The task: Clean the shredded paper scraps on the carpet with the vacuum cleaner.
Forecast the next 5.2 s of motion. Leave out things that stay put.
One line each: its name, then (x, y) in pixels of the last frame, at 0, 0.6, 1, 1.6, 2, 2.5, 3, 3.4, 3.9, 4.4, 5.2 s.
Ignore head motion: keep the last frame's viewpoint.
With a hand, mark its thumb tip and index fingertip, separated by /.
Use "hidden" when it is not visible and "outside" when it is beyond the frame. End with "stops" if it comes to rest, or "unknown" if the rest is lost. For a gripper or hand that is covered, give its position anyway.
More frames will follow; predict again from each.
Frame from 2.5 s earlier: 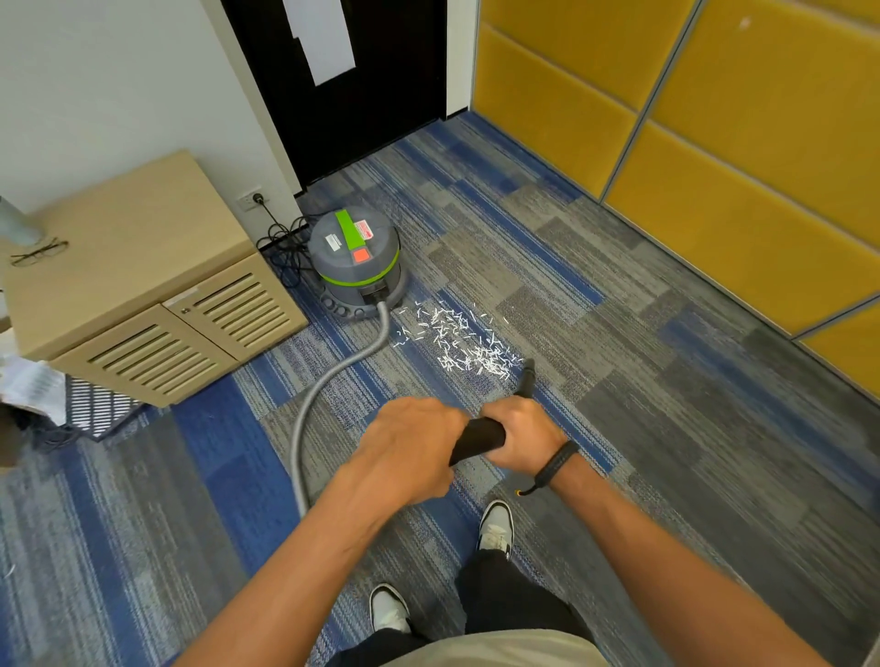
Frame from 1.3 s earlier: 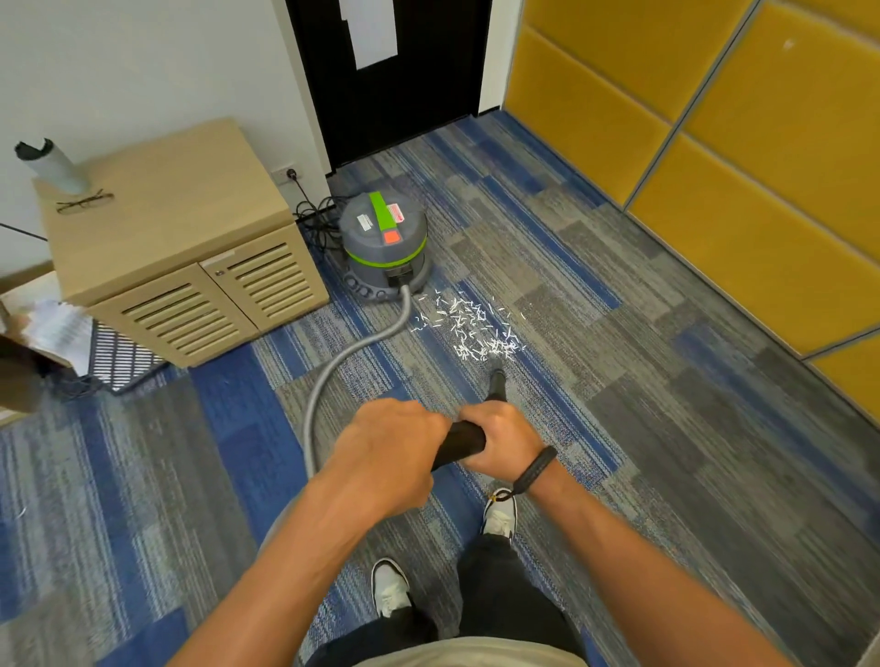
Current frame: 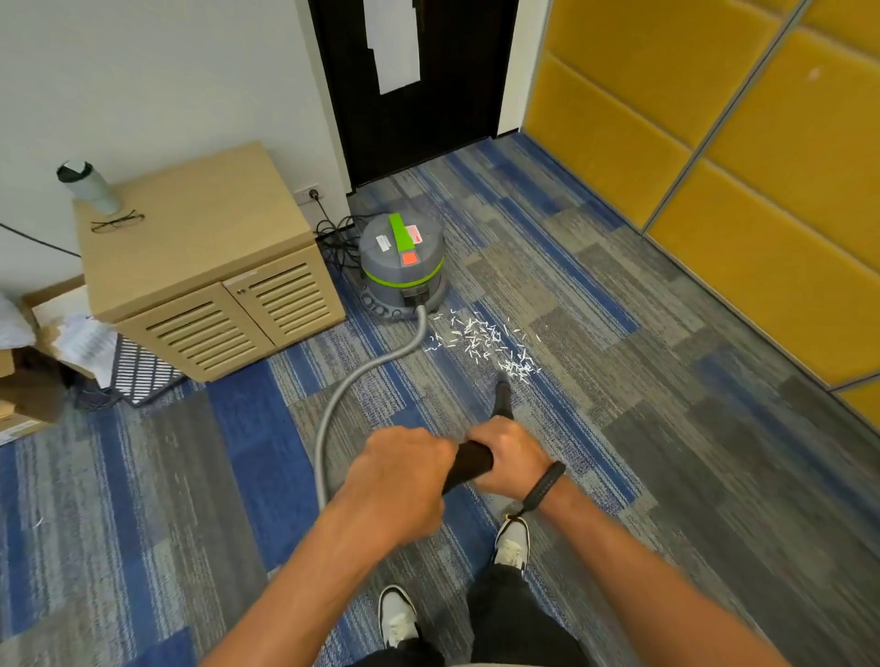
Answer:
black vacuum wand with grey hose: (494, 432) (549, 413) (530, 400) (534, 387) (576, 386) (588, 353) (547, 328) (475, 317) (396, 315) (426, 326) (428, 332)
left hand: (432, 478)/(445, 449) (469, 457)/(496, 430) (451, 446)/(475, 422) (482, 434)/(496, 410) (518, 419)/(538, 396) (540, 378)/(556, 359) (502, 353)/(500, 323) (406, 330)/(421, 317) (329, 331)/(346, 315) (365, 340)/(380, 332) (368, 344)/(384, 327)
right hand: (467, 458)/(470, 457) (507, 446)/(513, 441) (484, 435)/(492, 429) (501, 420)/(509, 417) (534, 421)/(543, 416) (544, 384)/(553, 383) (508, 356)/(520, 354) (447, 345)/(456, 341) (377, 346)/(383, 338) (415, 354)/(419, 355) (413, 358)/(422, 356)

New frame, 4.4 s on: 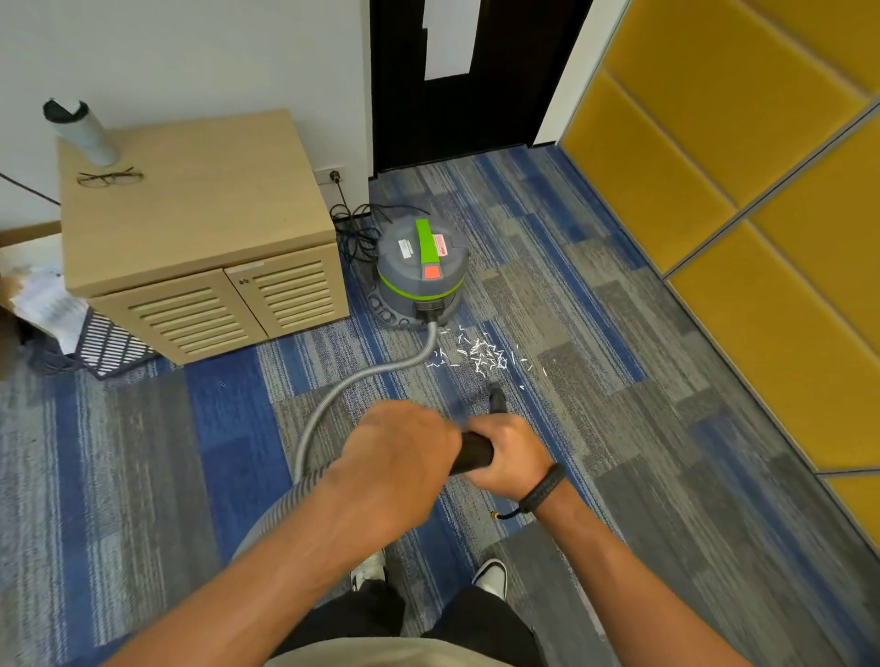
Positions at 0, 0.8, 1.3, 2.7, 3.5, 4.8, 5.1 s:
black vacuum wand with grey hose: (488, 429) (484, 429) (418, 410) (414, 395) (551, 363) (586, 367) (598, 371)
left hand: (420, 451)/(438, 438) (417, 445)/(438, 424) (338, 433)/(360, 409) (343, 434)/(359, 411) (522, 402)/(520, 382) (559, 411)/(558, 385) (567, 413)/(566, 386)
right hand: (462, 450)/(467, 452) (454, 445)/(465, 445) (390, 432)/(399, 428) (393, 422)/(399, 419) (517, 395)/(527, 389) (548, 404)/(561, 395) (560, 406)/(565, 399)

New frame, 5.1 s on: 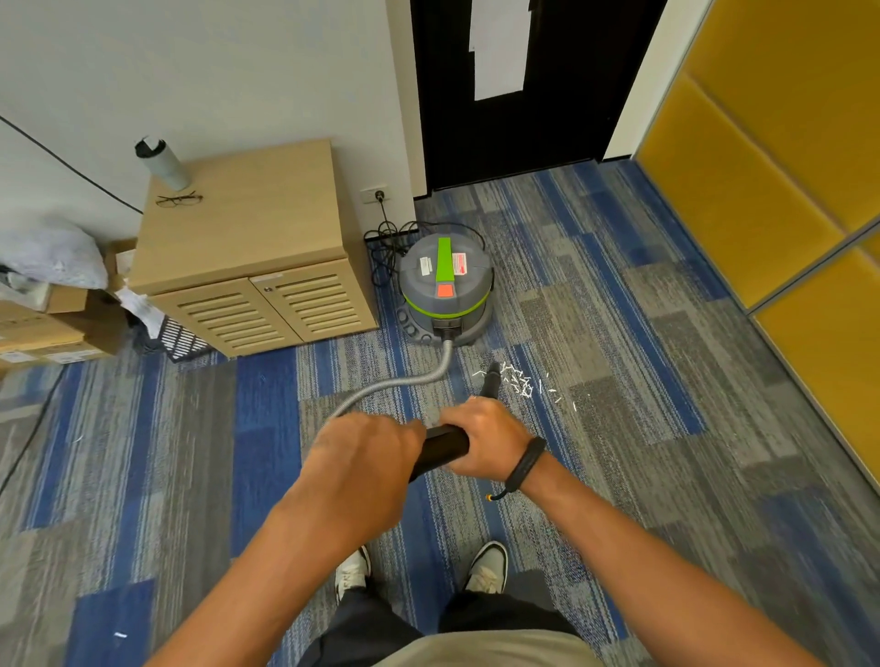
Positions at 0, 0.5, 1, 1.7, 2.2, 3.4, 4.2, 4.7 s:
black vacuum wand with grey hose: (476, 415) (468, 421) (495, 430) (533, 425) (511, 439) (574, 475) (514, 449) (564, 471)
left hand: (398, 456)/(409, 427) (385, 471)/(402, 438) (413, 481)/(427, 450) (450, 464)/(467, 434) (425, 481)/(453, 442) (480, 481)/(508, 465) (428, 473)/(451, 452) (468, 482)/(495, 464)
right hand: (443, 448)/(448, 441) (431, 456)/(439, 449) (453, 462)/(462, 456) (489, 450)/(496, 450) (458, 465)/(466, 461) (515, 486)/(526, 484) (466, 465)/(477, 462) (507, 484)/(519, 483)

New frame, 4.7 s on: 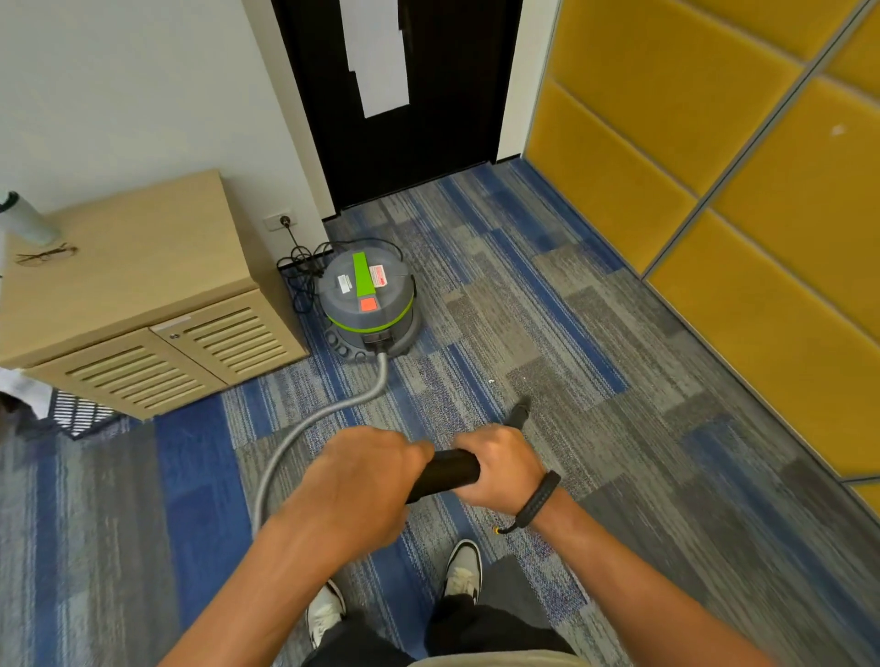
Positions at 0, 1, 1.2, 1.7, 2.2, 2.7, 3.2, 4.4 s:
black vacuum wand with grey hose: (494, 443) (472, 418) (497, 418) (475, 401) (471, 406) (361, 367) (268, 392) (373, 206)
left hand: (404, 475)/(427, 451) (387, 456)/(411, 430) (412, 456)/(436, 426) (398, 441)/(418, 414) (390, 453)/(408, 421) (297, 425)/(305, 394) (169, 438)/(194, 413) (322, 221)/(336, 190)
right hand: (447, 471)/(459, 467) (433, 450)/(438, 444) (458, 445)/(466, 443) (442, 434)/(448, 430) (440, 444)/(448, 439) (353, 404)/(352, 400) (267, 429)/(271, 426) (359, 250)/(366, 241)

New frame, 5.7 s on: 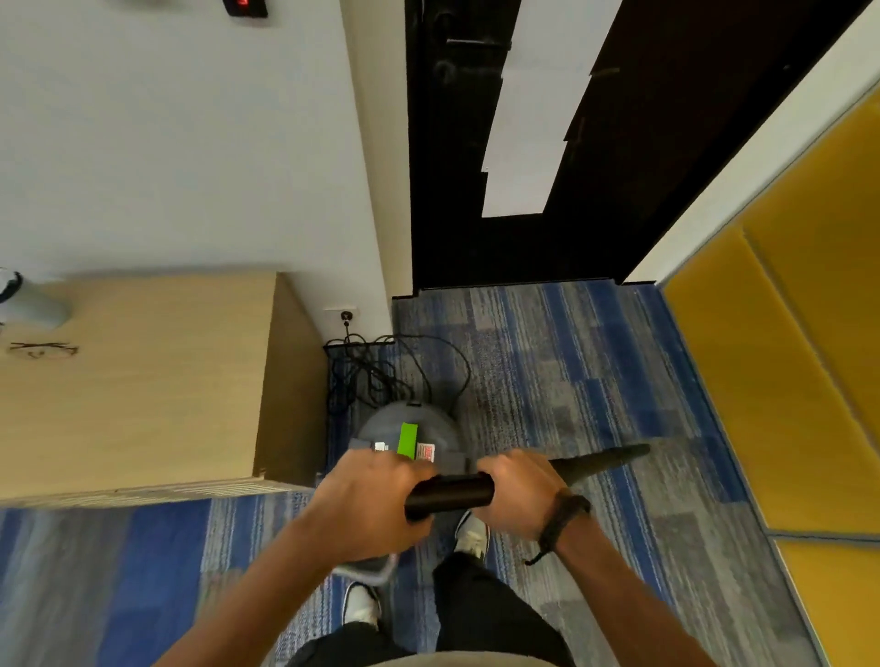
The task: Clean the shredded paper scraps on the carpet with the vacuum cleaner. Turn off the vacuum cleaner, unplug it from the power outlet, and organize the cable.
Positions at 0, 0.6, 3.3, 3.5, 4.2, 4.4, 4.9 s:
black vacuum wand with grey hose: (523, 481) (519, 413) hidden hidden (592, 486) (525, 448) (406, 419)
left hand: (431, 506)/(435, 477) (432, 456)/(418, 442) unknown
right hand: (472, 493)/(489, 491) (464, 444)/(467, 433) unknown

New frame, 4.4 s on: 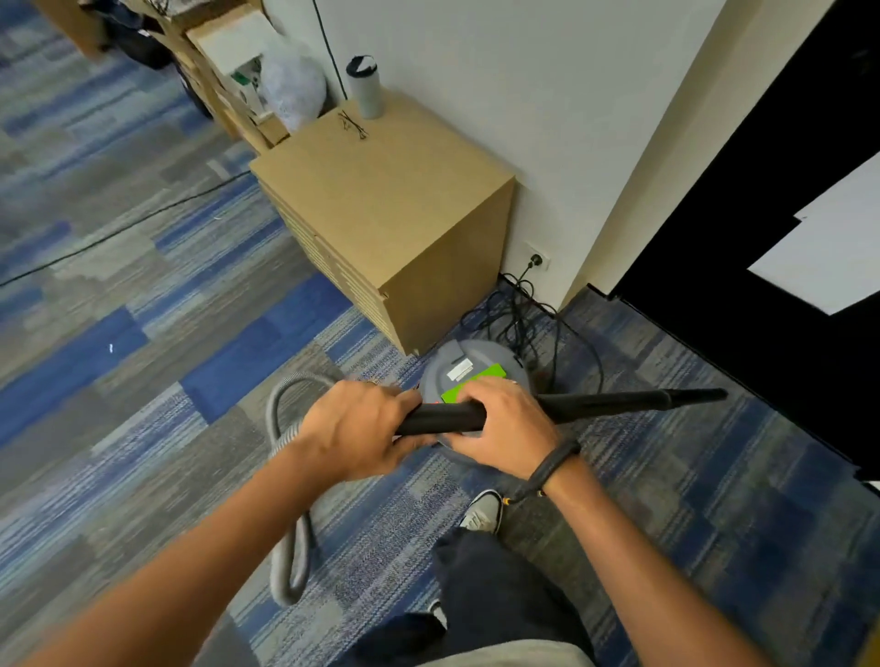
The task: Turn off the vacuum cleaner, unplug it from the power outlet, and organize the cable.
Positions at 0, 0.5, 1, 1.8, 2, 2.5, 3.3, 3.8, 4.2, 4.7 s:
black vacuum wand with grey hose: (547, 410) (493, 329) (463, 344) (470, 350) (463, 350) (451, 391) (388, 416) (258, 400) (217, 396) (216, 438)
grey and green vacuum canister: (474, 392) (474, 392) (474, 392) (474, 460) (491, 496) (544, 556) (534, 568) stops
left hand: (435, 436)/(407, 415) (388, 341)/(381, 332) (372, 343)/(375, 333) (378, 353)/(381, 343) (367, 353)/(372, 341) (350, 391)/(354, 380) (296, 447)/(289, 430) (176, 412)/(212, 381) (114, 409)/(164, 380) (120, 455)/(156, 438)
right hand: (450, 429)/(464, 411) (489, 414)/(496, 415) (456, 378)/(469, 381) (453, 451)/(475, 466) (473, 490)/(498, 512) (543, 556)/(566, 590) (326, 437)/(333, 420) (234, 419)/(231, 403) (209, 411)/(203, 400) (213, 454)/(212, 452)

